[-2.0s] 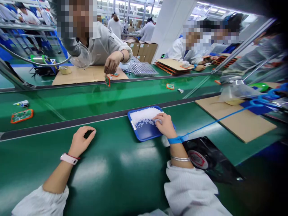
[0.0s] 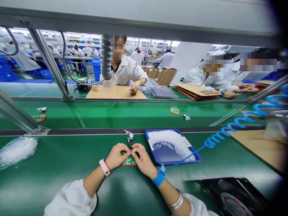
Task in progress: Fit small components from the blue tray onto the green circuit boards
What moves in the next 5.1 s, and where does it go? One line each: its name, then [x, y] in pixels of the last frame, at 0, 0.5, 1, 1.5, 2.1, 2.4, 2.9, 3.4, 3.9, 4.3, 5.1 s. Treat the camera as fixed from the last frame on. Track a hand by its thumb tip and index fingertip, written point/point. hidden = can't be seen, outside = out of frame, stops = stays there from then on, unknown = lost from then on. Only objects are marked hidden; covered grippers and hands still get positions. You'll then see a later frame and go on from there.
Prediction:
green circuit board in orange case: [130, 160] [129, 161] [132, 160] [134, 156] [132, 158] [131, 158] [130, 157] [138, 149] [124, 115] [123, 118] [114, 116]
left hand: [130, 152]/[131, 155] [129, 152]/[131, 155] [129, 152]/[128, 152] [129, 151]/[129, 149] [129, 150]/[130, 151] [130, 151]/[131, 152] [128, 152]/[129, 154] [131, 159]/[130, 141] [121, 120]/[118, 110] [118, 117]/[117, 119] [132, 118]/[131, 114]
right hand: [133, 152]/[132, 155] [133, 152]/[132, 156] [134, 151]/[134, 155] [176, 147]/[177, 151] [159, 146]/[159, 149] [133, 151]/[132, 153] [132, 152]/[133, 155] [142, 145]/[138, 146] [142, 143]/[139, 144] [143, 144]/[140, 146] [139, 143]/[137, 147]

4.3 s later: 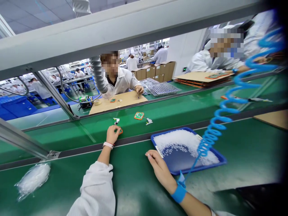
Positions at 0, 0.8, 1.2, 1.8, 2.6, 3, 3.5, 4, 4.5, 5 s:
green circuit board in orange case: [119, 131] [52, 154] stops
left hand: [120, 128]/[120, 130] [136, 125]/[134, 121] [133, 125]/[133, 121] [132, 124]/[130, 121] [127, 118]/[127, 118] [130, 120]/[131, 121] [148, 130]/[149, 129] [146, 132]/[147, 130] [139, 130]/[140, 129] [136, 134]/[137, 132]
right hand: [149, 153]/[146, 157] [145, 153]/[144, 159] [145, 156]/[144, 162] [143, 158]/[144, 165] [143, 160]/[146, 168] [141, 160]/[144, 167] [137, 177]/[137, 175] [133, 177]/[132, 173] [134, 163]/[130, 162] [130, 165]/[129, 166]

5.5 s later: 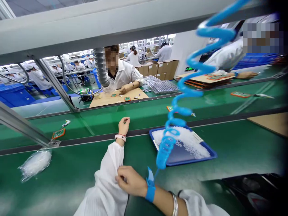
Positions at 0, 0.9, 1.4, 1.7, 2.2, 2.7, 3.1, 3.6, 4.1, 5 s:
left hand: [129, 119]/[130, 118] [150, 127]/[150, 124] [148, 121]/[147, 119] [143, 116]/[143, 115] [127, 109]/[132, 107] [148, 115]/[148, 114] [153, 122]/[153, 120] [157, 126]/[160, 124] [157, 126]/[158, 126] [152, 124]/[154, 124]
right hand: [118, 177]/[124, 181] [129, 149]/[126, 146] [115, 172]/[113, 160] [108, 185]/[107, 169] [121, 154]/[116, 147] [115, 165]/[113, 156] [113, 168]/[112, 160] [121, 157]/[120, 148] [116, 162]/[117, 154] [116, 170]/[122, 170]

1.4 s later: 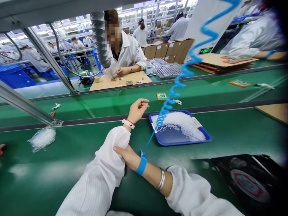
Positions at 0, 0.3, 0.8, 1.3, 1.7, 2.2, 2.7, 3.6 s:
left hand: [149, 104]/[148, 102] [145, 98]/[144, 97] [128, 90]/[133, 89] [149, 95]/[150, 95] [154, 103]/[155, 101] [158, 107]/[161, 105] [158, 108]/[159, 107] [153, 102]/[155, 103]
right hand: [114, 148]/[113, 138] [108, 157]/[107, 145] [120, 132]/[115, 127] [114, 141]/[113, 134] [112, 144]/[111, 138] [119, 134]/[119, 127] [115, 139]/[116, 133] [115, 145]/[120, 146]

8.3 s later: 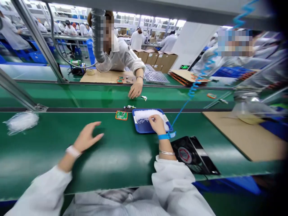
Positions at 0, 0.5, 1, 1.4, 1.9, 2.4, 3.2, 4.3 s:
green circuit board in orange case: [122, 115] [124, 116] [122, 124] [120, 130] stops
left hand: [105, 132]/[104, 122] [125, 120]/[124, 111] [123, 131]/[123, 120] [122, 129]/[122, 125] [121, 127]/[121, 129] [120, 128]/[120, 128] [123, 139]/[121, 126] [121, 132]/[121, 127]
right hand: [150, 117]/[150, 118] [156, 121]/[156, 123] [156, 123]/[155, 125] [134, 122]/[133, 124] [123, 127]/[122, 129] [127, 124]/[126, 126] [155, 123]/[155, 126] [124, 127]/[123, 129]

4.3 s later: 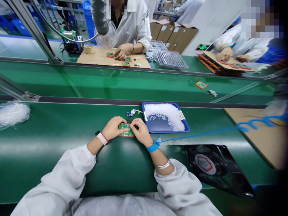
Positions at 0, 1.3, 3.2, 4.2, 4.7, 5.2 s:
green circuit board in orange case: [126, 130] [73, 75] stops
green circuit board in orange case: hidden hidden hidden hidden [128, 97] [129, 110]
left hand: [128, 130]/[128, 124] [131, 114]/[131, 106] [138, 127]/[136, 127] unknown
right hand: [131, 124]/[131, 127] [135, 110]/[126, 108] [125, 122]/[117, 113] unknown

